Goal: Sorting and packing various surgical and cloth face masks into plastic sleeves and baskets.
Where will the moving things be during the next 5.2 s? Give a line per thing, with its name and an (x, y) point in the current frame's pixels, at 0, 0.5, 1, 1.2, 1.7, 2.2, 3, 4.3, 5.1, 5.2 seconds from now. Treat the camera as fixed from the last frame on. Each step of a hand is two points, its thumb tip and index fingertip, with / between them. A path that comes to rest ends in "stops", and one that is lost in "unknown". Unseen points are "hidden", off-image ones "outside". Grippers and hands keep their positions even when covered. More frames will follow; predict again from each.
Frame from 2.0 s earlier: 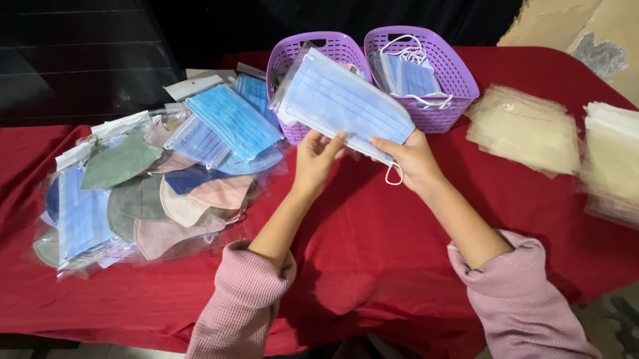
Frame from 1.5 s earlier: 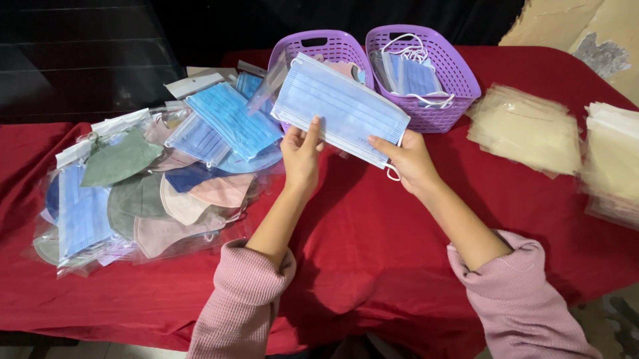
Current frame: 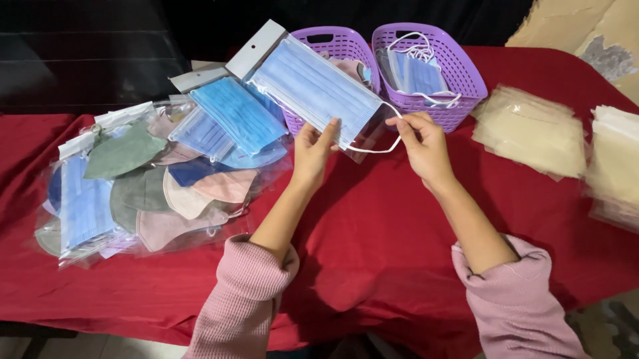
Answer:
blue surgical masks in plastic sleeve: (310, 90) (320, 87) (333, 91) (330, 87) (354, 112) (364, 107) (351, 106) (340, 100) (346, 103) (352, 105)
left hand: (341, 113)/(338, 119) (344, 120)/(341, 123) (353, 125)/(353, 128) (351, 126)/(350, 129) (376, 149)/(341, 109) (374, 160)/(381, 141) (355, 143)/(362, 142) (357, 135)/(353, 137) (361, 133)/(354, 137) (363, 136)/(357, 139)
right hand: (399, 119)/(389, 118) (379, 136)/(382, 130) (390, 129)/(402, 123) (391, 127)/(408, 122) (400, 125)/(402, 116) (403, 125)/(411, 120) (390, 133)/(393, 124) (366, 156)/(378, 140) (375, 142)/(375, 128) (374, 144)/(369, 133)

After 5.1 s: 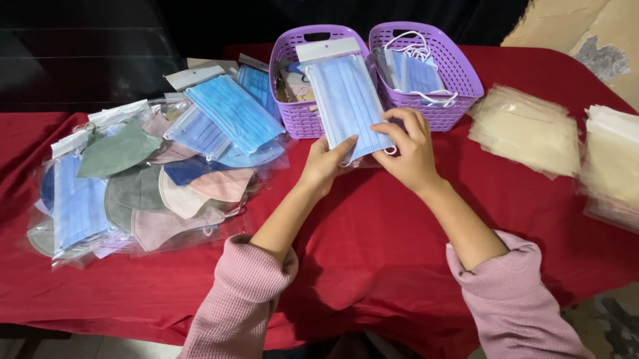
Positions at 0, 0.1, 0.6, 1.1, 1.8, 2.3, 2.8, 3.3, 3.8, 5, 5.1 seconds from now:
blue surgical masks in plastic sleeve: (344, 102) (351, 103) (369, 110) (371, 106) (365, 110) (219, 54) (249, 108) (256, 104) stops
clear plastic sleeve: hidden hidden hidden hidden hidden hidden hidden hidden (525, 129) (358, 138) (363, 143)
left hand: (359, 132)/(352, 136) (361, 135)/(355, 138) (374, 146)/(371, 155) (368, 151)/(361, 165) (363, 133)/(353, 142) (229, 97)/(212, 92) (260, 140)/(248, 131) (268, 146)/(256, 120) (277, 140)/(252, 112) (342, 134)/(351, 122) (349, 138)/(357, 126)
right hand: (373, 141)/(373, 127) (372, 143)/(367, 132) (379, 147)/(368, 142) (375, 146)/(367, 145) (374, 142)/(386, 121) (383, 129)/(396, 112) (380, 129)/(386, 115) (482, 114)/(487, 104) (498, 149)/(503, 143) (371, 134)/(395, 96) (377, 132)/(392, 103)

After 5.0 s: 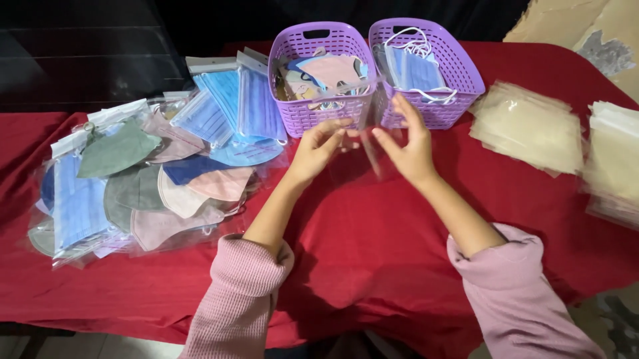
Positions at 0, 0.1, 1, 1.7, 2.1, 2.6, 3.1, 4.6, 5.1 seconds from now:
pink cloth mask: (330, 71) (330, 71) (339, 68) (335, 66) (352, 63) (360, 104) (396, 128) (486, 112) (422, 132)
clear plastic sleeve: (361, 135) (367, 140) (391, 111) (387, 110) (383, 124) (366, 137) (362, 164) (359, 138) (360, 138)
left hand: (346, 130)/(355, 119) (353, 134)/(360, 122) (334, 74)/(327, 81) (326, 69)/(330, 70) (340, 85)/(340, 85) (347, 122)/(352, 118) (354, 137)/(357, 133) (343, 135)/(341, 133) (354, 141)/(350, 139)
right hand: (375, 130)/(399, 92) (380, 128)/(396, 99) (422, 115)/(422, 101) (421, 117)/(421, 102) (414, 111)/(415, 95) (398, 119)/(420, 83) (403, 117)/(410, 108) (434, 113)/(445, 105) (427, 122)/(408, 121)

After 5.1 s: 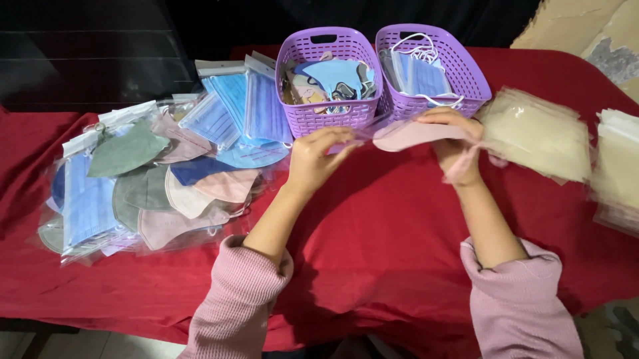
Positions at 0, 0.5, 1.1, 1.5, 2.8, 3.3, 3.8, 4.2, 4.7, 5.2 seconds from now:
pink cloth mask: (424, 135) (400, 140) (382, 149) (381, 150) (389, 140) (380, 135) (371, 140) (364, 136) stops
clear plastic sleeve: (364, 140) (367, 143) (369, 151) (371, 153) (382, 146) (379, 143) stops
left hand: (359, 143)/(355, 141) (360, 150)/(358, 147) (367, 167)/(367, 163) (364, 167)/(364, 164) (352, 130)/(344, 120) (356, 140)/(339, 111) (358, 140)/(349, 123) (352, 134)/(343, 122) (352, 131)/(343, 122) (358, 136)/(348, 125)
right hand: (430, 126)/(412, 124) (403, 134)/(405, 129) (394, 143)/(398, 138) (393, 149)/(393, 132) (399, 141)/(410, 123) (387, 137)/(399, 121) (393, 139)/(404, 133) (402, 128)/(430, 103) (417, 117)/(454, 120) (397, 134)/(401, 124)

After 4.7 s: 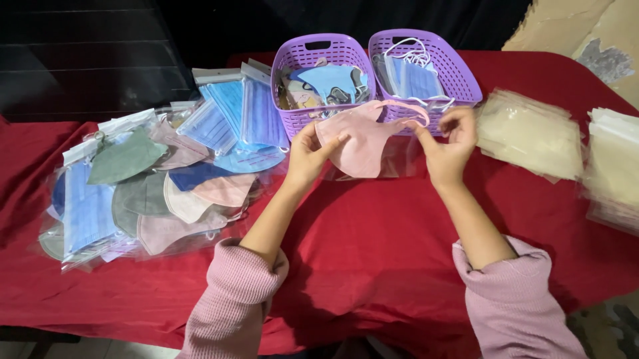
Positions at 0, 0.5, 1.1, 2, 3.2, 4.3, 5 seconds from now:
pink cloth mask: (355, 138) (357, 142) (359, 142) (353, 146) (219, 120) (201, 126) (201, 126)
clear plastic sleeve: (367, 143) (367, 146) (364, 146) (355, 150) (218, 124) (199, 130) (199, 130)
clear plastic sleeve: hidden hidden hidden hidden (532, 132) (537, 78) (353, 124)
left hand: (346, 134)/(337, 125) (351, 138)/(342, 128) (348, 138)/(341, 121) (341, 138)/(330, 116) (275, 146)/(266, 132) (274, 108)/(257, 93) (331, 135)/(335, 124)
right hand: (408, 119)/(444, 121) (390, 136)/(394, 126) (396, 128)/(409, 116) (389, 137)/(406, 108) (455, 112)/(454, 106) (521, 111)/(525, 110) (370, 148)/(376, 133)

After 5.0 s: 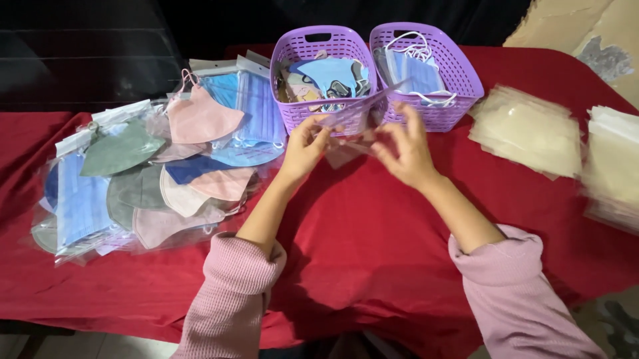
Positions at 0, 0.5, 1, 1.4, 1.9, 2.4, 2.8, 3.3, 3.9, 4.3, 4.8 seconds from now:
clear plastic sleeve: (357, 118) (365, 123) (381, 113) (383, 116) (384, 115) (382, 115) (372, 131) (363, 143) (362, 153) (348, 153) (343, 158)
light blue cloth mask: (329, 74) (329, 74) (342, 72) (333, 73) (335, 54) (324, 73) (365, 122) (372, 130) (378, 130) (420, 102) (450, 76)
left hand: (335, 128)/(339, 117) (318, 102)/(316, 89) (340, 92)/(338, 68) (321, 98)/(314, 89) (315, 58)/(309, 59) (302, 94)/(307, 84) (350, 135)/(357, 120) (342, 124)/(331, 105) (329, 118)/(330, 108) (334, 116)/(335, 110) (345, 127)/(338, 114)
right hand: (374, 142)/(380, 127) (398, 120)/(398, 103) (414, 118)/(419, 95) (415, 122)/(420, 99) (414, 120)/(417, 98) (412, 116)/(418, 93) (397, 126)/(398, 104) (389, 128)/(390, 110) (398, 126)/(411, 101) (432, 102)/(431, 105) (455, 91)/(458, 94)

